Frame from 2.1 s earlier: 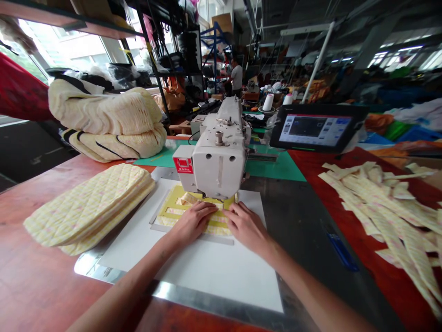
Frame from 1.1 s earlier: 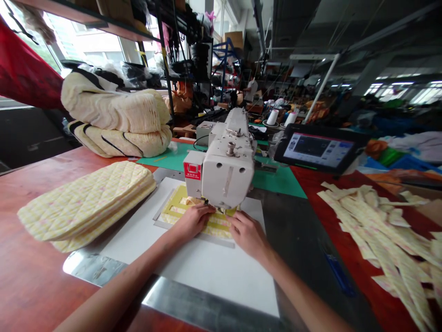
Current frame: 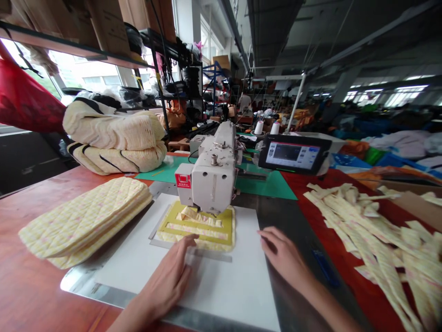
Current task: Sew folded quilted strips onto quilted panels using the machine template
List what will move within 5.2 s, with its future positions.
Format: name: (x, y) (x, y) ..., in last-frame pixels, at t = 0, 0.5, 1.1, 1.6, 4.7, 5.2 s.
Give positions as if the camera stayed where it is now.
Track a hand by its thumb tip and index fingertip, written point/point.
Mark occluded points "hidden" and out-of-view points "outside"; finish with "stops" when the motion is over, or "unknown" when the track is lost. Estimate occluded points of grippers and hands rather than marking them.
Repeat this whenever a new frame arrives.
yellow quilted panel with strap: (197, 228) (197, 228) (287, 239) (227, 298) hidden hidden
yellow quilted panel: (84, 214) (84, 214) (84, 214) (84, 214) (92, 215) (198, 318)
left hand: (189, 262)/(199, 240) (199, 286)/(205, 274) (201, 284)/(207, 280) unknown
right hand: (263, 238)/(256, 234) (279, 251)/(280, 249) (324, 245)/(326, 253) (228, 297)/(234, 304) (242, 278)/(243, 291) (268, 315)/outside

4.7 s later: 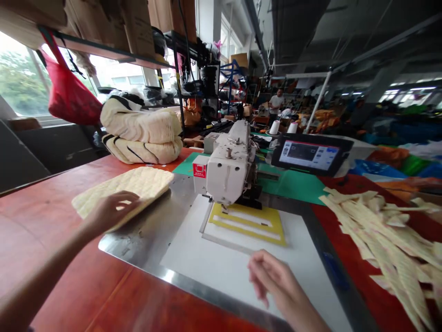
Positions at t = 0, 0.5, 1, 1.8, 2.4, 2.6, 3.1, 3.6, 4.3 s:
yellow quilted panel: (123, 192) (207, 285) (247, 253) (244, 227) stops
right hand: (248, 256)/(248, 270) (270, 292)/(264, 310) (293, 288)/(297, 315) (282, 246)/(287, 255) (283, 248)/(289, 254) (284, 248)/(287, 254) (285, 249)/(286, 255) (297, 250)/(299, 257) (404, 242)/(399, 252)

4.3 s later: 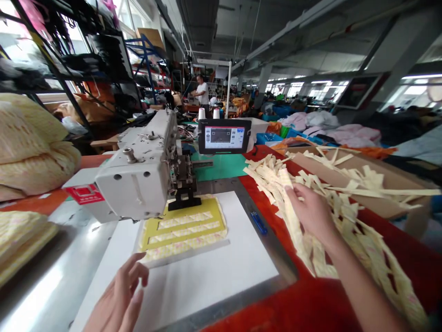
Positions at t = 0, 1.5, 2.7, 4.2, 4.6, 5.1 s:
yellow quilted strip: (291, 203) (189, 321) (198, 220) (194, 216) (195, 215) (192, 212)
right hand: (285, 189)/(284, 195) (186, 262)/(185, 267) (169, 230)/(166, 237) (174, 229)/(162, 230) (177, 227)/(165, 228) (176, 223)/(162, 221)

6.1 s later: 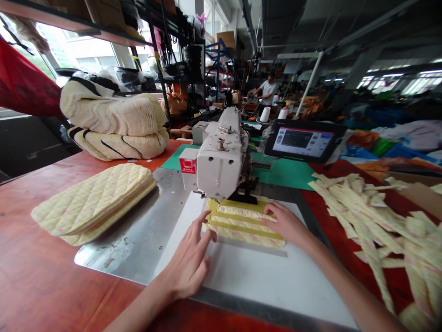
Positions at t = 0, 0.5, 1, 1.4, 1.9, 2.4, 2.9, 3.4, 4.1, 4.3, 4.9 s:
yellow quilted strip: (247, 213) (215, 209) (195, 209) (193, 207) (193, 208) (194, 207) (197, 205) (200, 208) (196, 204) stops
left hand: (214, 255)/(217, 245) (220, 237)/(221, 245) (203, 215)/(202, 215) (204, 217)/(202, 219) (205, 221)/(204, 221) (211, 218)/(209, 220) (220, 222)/(224, 221) (219, 236)/(221, 237) (211, 223)/(210, 224) (207, 217)/(207, 218) (215, 215)/(221, 214)
right hand: (261, 217)/(265, 217) (241, 220)/(235, 223) (205, 215)/(204, 215) (207, 219)/(209, 219) (209, 216)/(208, 217) (215, 217)/(215, 219) (233, 210)/(233, 213) stops

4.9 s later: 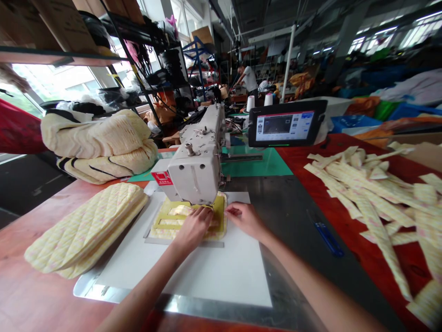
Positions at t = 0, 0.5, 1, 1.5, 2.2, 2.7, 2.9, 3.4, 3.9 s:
left hand: (208, 219)/(215, 217) (203, 220)/(215, 215) (206, 219)/(216, 216) (204, 218)/(214, 216) (204, 221)/(213, 215) (202, 223)/(212, 214) (201, 224)/(212, 215) (199, 223)/(209, 217) (206, 219)/(211, 216)
right hand: (224, 212)/(224, 215) (224, 213)/(223, 215) (225, 214)/(223, 216) (220, 220)/(215, 220) (224, 218)/(213, 215) (221, 218)/(212, 213) (222, 220)/(210, 214) (221, 222)/(211, 217) (228, 218)/(216, 214)

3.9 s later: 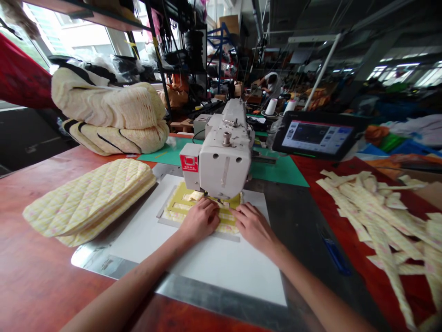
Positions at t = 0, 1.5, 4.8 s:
yellow quilted strip: (202, 197) (208, 203) hidden
left hand: (217, 213)/(222, 212) (206, 248)/(205, 255) (113, 197)/(109, 199)
right hand: (239, 217)/(227, 210) (275, 224)/(280, 233) unknown

